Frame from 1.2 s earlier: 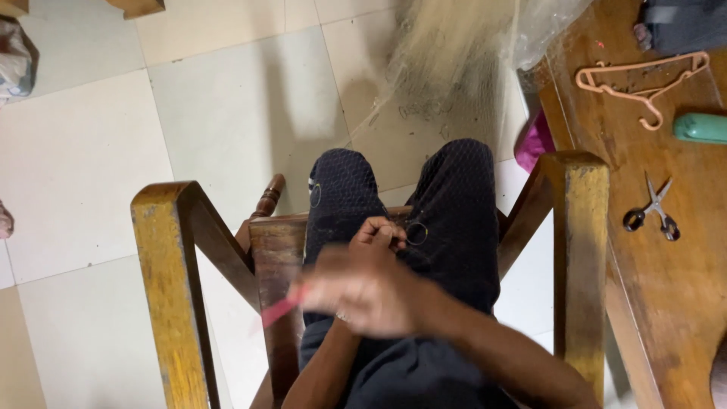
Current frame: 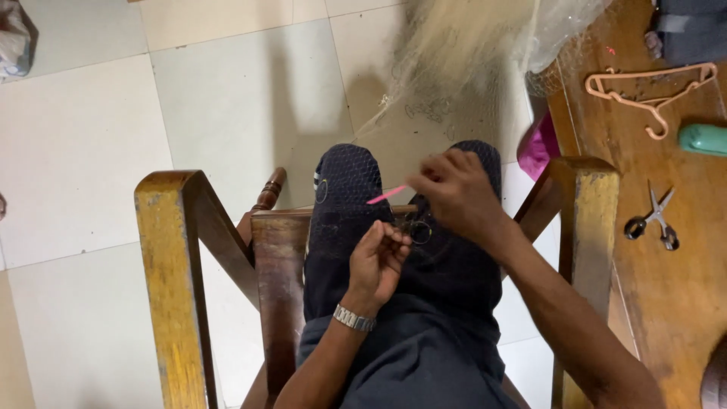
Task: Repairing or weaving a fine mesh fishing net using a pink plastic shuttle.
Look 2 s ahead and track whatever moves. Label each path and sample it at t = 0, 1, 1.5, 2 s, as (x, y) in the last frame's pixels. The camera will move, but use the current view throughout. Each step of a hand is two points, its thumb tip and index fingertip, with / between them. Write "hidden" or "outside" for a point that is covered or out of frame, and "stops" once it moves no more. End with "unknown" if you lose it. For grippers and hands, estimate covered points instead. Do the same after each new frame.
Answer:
pink plastic shuttle: (391, 193) (390, 217) (419, 213) (371, 217)
right hand: (420, 183)/(415, 188) (424, 212)/(412, 214) (454, 204)/(443, 208) (386, 221)/(387, 211)

